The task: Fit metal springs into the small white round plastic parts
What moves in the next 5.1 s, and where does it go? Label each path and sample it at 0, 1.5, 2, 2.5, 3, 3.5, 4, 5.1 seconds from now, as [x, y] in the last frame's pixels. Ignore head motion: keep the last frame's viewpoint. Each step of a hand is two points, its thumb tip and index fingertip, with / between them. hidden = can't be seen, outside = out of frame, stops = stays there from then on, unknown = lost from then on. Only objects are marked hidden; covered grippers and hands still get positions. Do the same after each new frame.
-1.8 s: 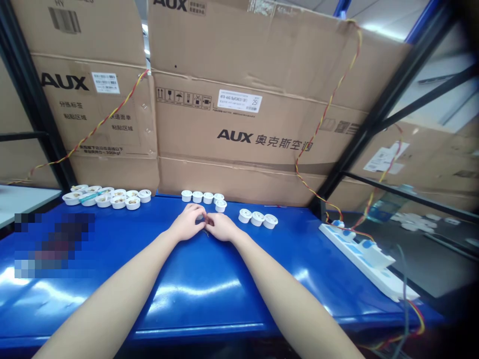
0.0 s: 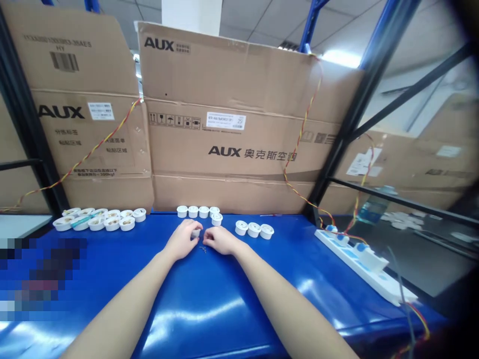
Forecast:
small white round plastic part: [195, 233] [192, 230] [193, 225] [194, 222] [196, 224] [197, 225] [201, 225] [228, 224]
left hand: [197, 237]/[203, 232] [199, 228]/[200, 229] [195, 231]/[193, 224] [194, 228]/[196, 216] [195, 227]/[198, 218] [197, 227]/[201, 220] [200, 228]/[203, 220] [194, 223]/[194, 218]
right hand: [205, 242]/[205, 243] [201, 225]/[201, 230] [205, 225]/[204, 227] [204, 223]/[204, 224] [201, 226]/[201, 228] [199, 226]/[205, 227] [200, 227]/[208, 225] [226, 227]/[231, 227]

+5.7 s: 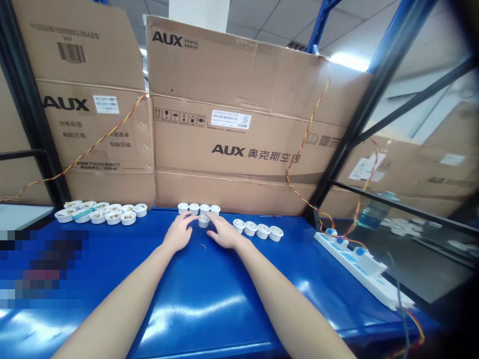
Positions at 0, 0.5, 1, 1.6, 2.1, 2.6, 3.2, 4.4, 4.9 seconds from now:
small white round plastic part: [204, 221] [191, 226] [190, 226] [184, 223] [188, 225] [188, 225] [188, 225] [198, 226] [198, 227]
left hand: [189, 227]/[199, 218] [192, 232]/[199, 221] [191, 232]/[198, 223] [185, 215]/[187, 211] [177, 239]/[177, 236] [172, 242]/[175, 245] [200, 235]/[198, 239] [197, 231]/[203, 220] [198, 233]/[204, 221]
right hand: [209, 232]/[205, 213] [202, 234]/[201, 232] [205, 235]/[201, 233] [209, 228]/[205, 228] [207, 230]/[204, 230] [206, 230]/[204, 231] [201, 233]/[195, 232] [203, 226]/[202, 226] [204, 228]/[205, 229]

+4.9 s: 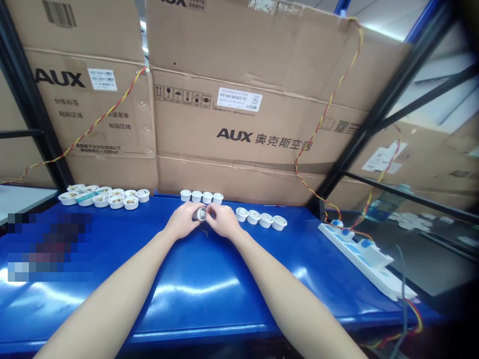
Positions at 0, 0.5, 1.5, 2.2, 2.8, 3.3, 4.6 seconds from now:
small white round plastic part: [201, 213] [200, 213] [203, 209] [235, 209] [240, 211] stops
small white round plastic part: [218, 198] [218, 198] [218, 198] [218, 198] [216, 197] [199, 209] [197, 214]
small white round plastic part: [254, 216] [254, 216] [254, 216] [260, 219] [264, 220] stops
small white round plastic part: [266, 220] [266, 220] [266, 220] [272, 222] [277, 223] stops
small white round plastic part: [279, 222] [279, 222] [279, 222] [285, 224] [291, 225] stops
left hand: [200, 219]/[206, 208] [201, 219]/[205, 206] [203, 218]/[204, 195] [191, 208]/[187, 193] [190, 209]/[188, 194] [194, 214]/[197, 201] [203, 215]/[207, 211]
right hand: [206, 214]/[207, 215] [205, 214]/[203, 213] [200, 216]/[200, 198] [231, 209]/[234, 207] [216, 207]/[215, 195] [210, 220]/[202, 211] [202, 209]/[199, 213]

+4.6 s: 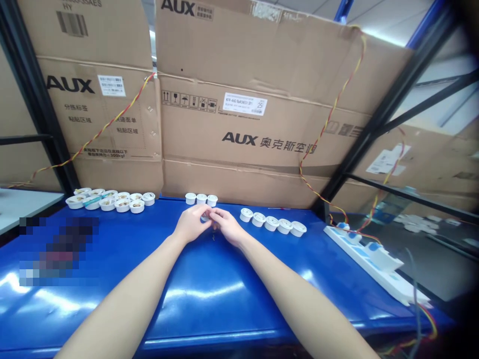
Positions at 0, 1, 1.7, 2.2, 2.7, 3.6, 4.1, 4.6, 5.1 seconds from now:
small white round plastic part: [204, 217] [205, 215] [205, 215] [207, 215] [208, 215] [211, 214] [223, 212] [232, 212] [237, 214]
small white round plastic part: [190, 198] [190, 198] [190, 198] [190, 198] [190, 198] [190, 198] [192, 197] [192, 208] [199, 216]
left hand: [210, 219]/[214, 214] [212, 217]/[212, 211] [208, 221]/[208, 207] [210, 220]/[213, 209] [211, 220]/[214, 208] [210, 219]/[215, 205] [196, 211]/[195, 195] [196, 211]/[194, 208] [202, 220]/[202, 213]
right hand: [209, 213]/[207, 217] [211, 213]/[211, 217] [212, 213]/[211, 217] [212, 212]/[212, 214] [212, 214]/[214, 214] [206, 220]/[211, 208] [219, 216]/[222, 210] [233, 211]/[235, 206] [217, 232]/[215, 233]

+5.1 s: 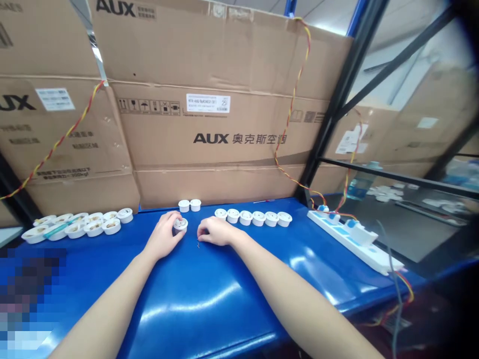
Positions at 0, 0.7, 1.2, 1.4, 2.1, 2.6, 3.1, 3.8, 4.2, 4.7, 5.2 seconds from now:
small white round plastic part: [180, 225] [181, 227] [183, 225] [187, 226] [190, 224] [213, 214] stops
small white round plastic part: [184, 205] [184, 205] [184, 205] [184, 205] [184, 205] [184, 205] [202, 219] [186, 222] stops
left hand: [183, 229]/[183, 221] [189, 225]/[190, 227] [187, 232]/[186, 220] [189, 232]/[193, 218] [192, 233]/[191, 211] [188, 219]/[186, 205] [189, 229]/[198, 212] [194, 223]/[194, 223] [190, 219]/[188, 212] [188, 220]/[188, 213] [188, 225]/[192, 220]
right hand: [201, 239]/[199, 240] [191, 225]/[191, 228] [195, 220]/[194, 223] [193, 224]/[193, 226] [185, 232]/[187, 219] [210, 217]/[212, 211] [201, 246]/[195, 242] [199, 247]/[195, 243] [197, 246]/[195, 244] [199, 244]/[194, 244] [196, 227]/[196, 231]

